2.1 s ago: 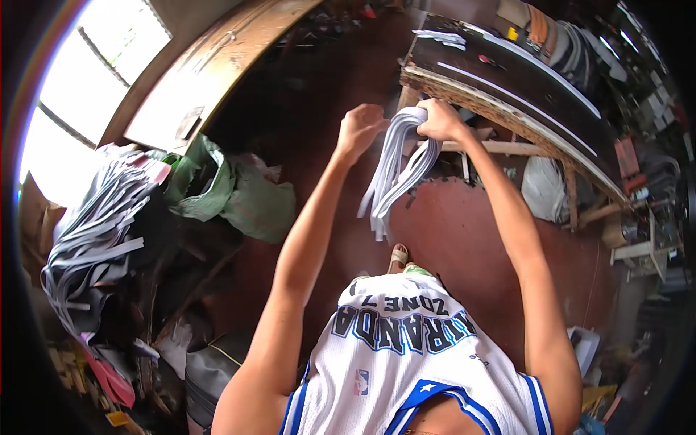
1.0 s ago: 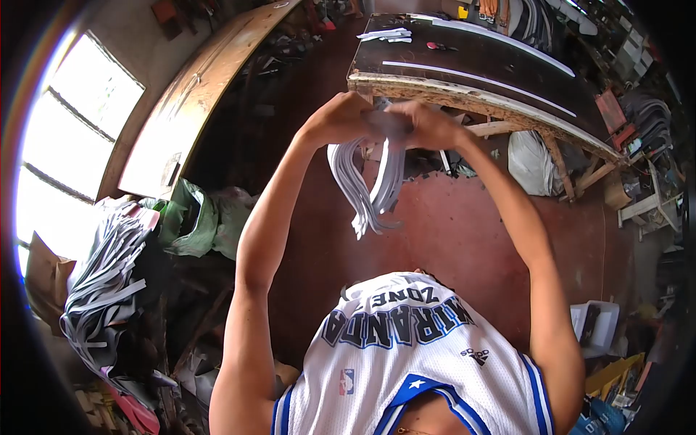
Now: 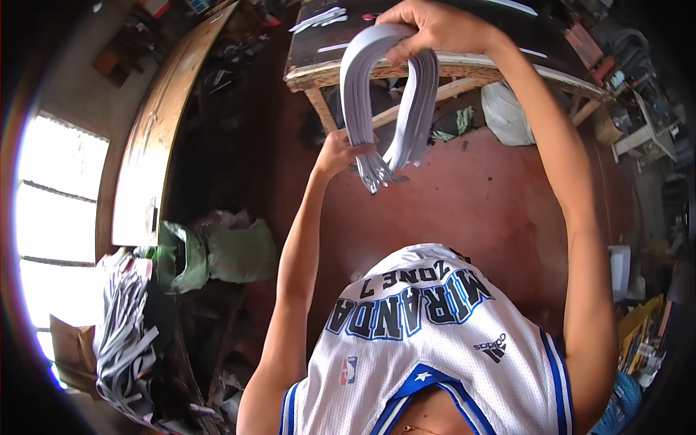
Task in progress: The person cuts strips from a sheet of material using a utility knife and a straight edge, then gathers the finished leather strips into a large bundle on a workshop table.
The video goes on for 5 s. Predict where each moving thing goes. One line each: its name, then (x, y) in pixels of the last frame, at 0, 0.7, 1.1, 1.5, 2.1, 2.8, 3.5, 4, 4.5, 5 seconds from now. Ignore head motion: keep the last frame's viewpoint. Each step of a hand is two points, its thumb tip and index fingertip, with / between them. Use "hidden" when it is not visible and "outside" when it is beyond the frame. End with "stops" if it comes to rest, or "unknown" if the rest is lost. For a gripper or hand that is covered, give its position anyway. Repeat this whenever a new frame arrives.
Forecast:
bundle of long white strips: (381, 36) (480, 25) (506, 76) (502, 104) (504, 67) (410, 71) (408, 40) (369, 51) (339, 77) (307, 66)
left hand: (374, 150)/(373, 140) (404, 143)/(401, 136) (363, 146)/(365, 128) (339, 117)/(340, 105) (301, 14)/(310, 2) (183, 15)/outside outside (165, 3)/outside (175, 75)/(182, 62) (207, 109)/(207, 100)
right hand: (392, 65)/(384, 51) (520, 38)/(509, 23) (561, 86)/(555, 78) (589, 133)/(585, 122) (582, 148)/(579, 132) (514, 177)/(508, 166) (484, 159)/(479, 147) (480, 171)/(478, 164) (514, 147)/(514, 139) (482, 59)/(481, 50)

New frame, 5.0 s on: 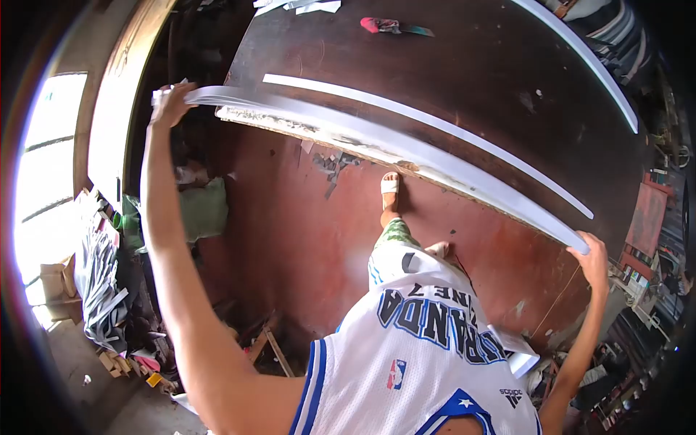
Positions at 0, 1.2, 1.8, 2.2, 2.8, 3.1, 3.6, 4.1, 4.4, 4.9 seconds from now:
bundle of long white strips: (397, 145) (516, 191) (539, 202) (519, 190) (519, 187) (528, 192) (535, 197) (545, 196) (557, 204) (555, 205)
left hand: (193, 105)/(193, 87) (345, 119)/(353, 88) (433, 155)/(445, 139) (451, 163)/(465, 147) (509, 189)/(529, 174) (519, 193)/(539, 180) (510, 188)/(535, 178) (506, 181)/(526, 166) (518, 187)/(529, 173) (517, 187)/(523, 172)
right hand: (571, 252)/(578, 235) (587, 250)/(593, 235) (589, 242)/(593, 234) (583, 241)/(588, 228) (565, 229)/(571, 213) (559, 220)/(564, 213) (581, 237)/(585, 229) (593, 238)/(598, 227) (597, 244)/(602, 235) (603, 249)/(608, 241)

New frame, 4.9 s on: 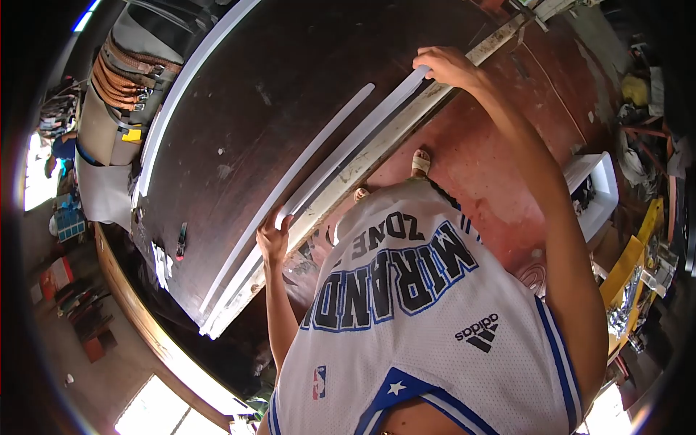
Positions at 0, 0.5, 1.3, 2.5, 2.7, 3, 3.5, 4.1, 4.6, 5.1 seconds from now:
bundle of long white strips: (307, 188) (302, 194) (300, 198) (285, 215) (286, 215) (290, 213) (304, 205) (298, 213) (281, 211) (256, 201)
white strip with rounded tip: (281, 187) (281, 187) (281, 187) (281, 187) (281, 187) (281, 187) (281, 187) (281, 187) (286, 203) (275, 181)
left hand: (290, 216)/(280, 205) (289, 219)/(279, 209) (275, 235)/(265, 226) (220, 313)/(212, 303) (215, 323)/(208, 313) (210, 338)/(202, 328) (223, 324)/(214, 314) (230, 312)/(223, 302) (229, 299)/(220, 287) (219, 275)/(207, 261)
right hand: (428, 74)/(417, 66) (433, 72)/(424, 63) (420, 89)/(410, 79) (439, 71)/(428, 61) (435, 74)/(424, 65) (426, 77)/(415, 68) (428, 81)/(417, 71) (379, 135)/(362, 124) (379, 108)/(366, 100) (371, 78)/(357, 70)

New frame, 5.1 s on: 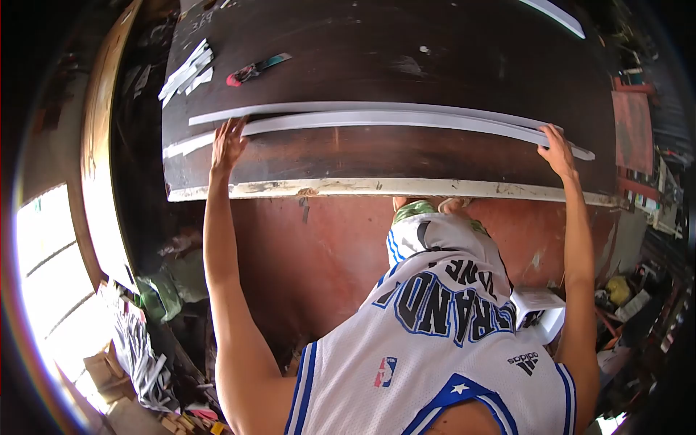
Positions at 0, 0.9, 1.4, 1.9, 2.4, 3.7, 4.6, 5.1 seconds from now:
bundle of long white strips: (375, 117) (378, 115) (394, 114) stops
single long white strip: hidden hidden (393, 146) (438, 172) (469, 177) (481, 179) stops
single long white strip: hidden hidden hidden hidden hidden (487, 125) (480, 162) (477, 175)
left hand: (243, 138)/(246, 114) (244, 135)/(245, 122) (250, 166)/(244, 158) (216, 173)/(214, 161) (344, 175)/(348, 164) (416, 131)/(423, 114) (339, 156)/(334, 155) (235, 185)/(231, 187)
right hand: (541, 144)/(541, 129) (554, 149)/(555, 133) (572, 179)/(572, 167) (552, 189)/(555, 178) (564, 190)/(565, 184) (574, 158)/(572, 161) (589, 183)/(588, 184) (586, 192)/(585, 193)

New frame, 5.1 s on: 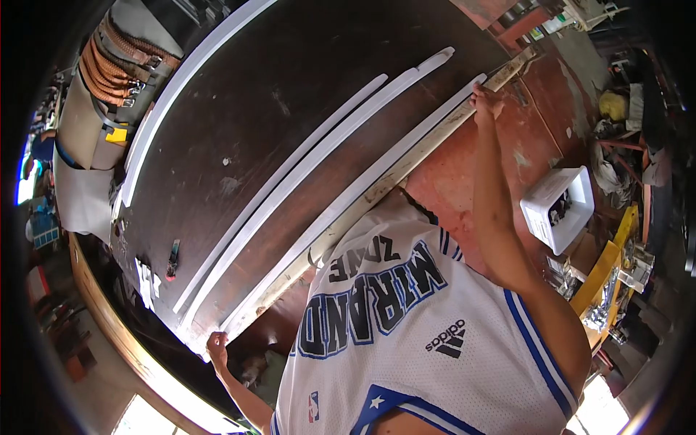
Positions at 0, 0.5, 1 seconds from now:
left hand: (223, 333)/(223, 335) (222, 339)/(218, 339) (280, 277)/(268, 265)

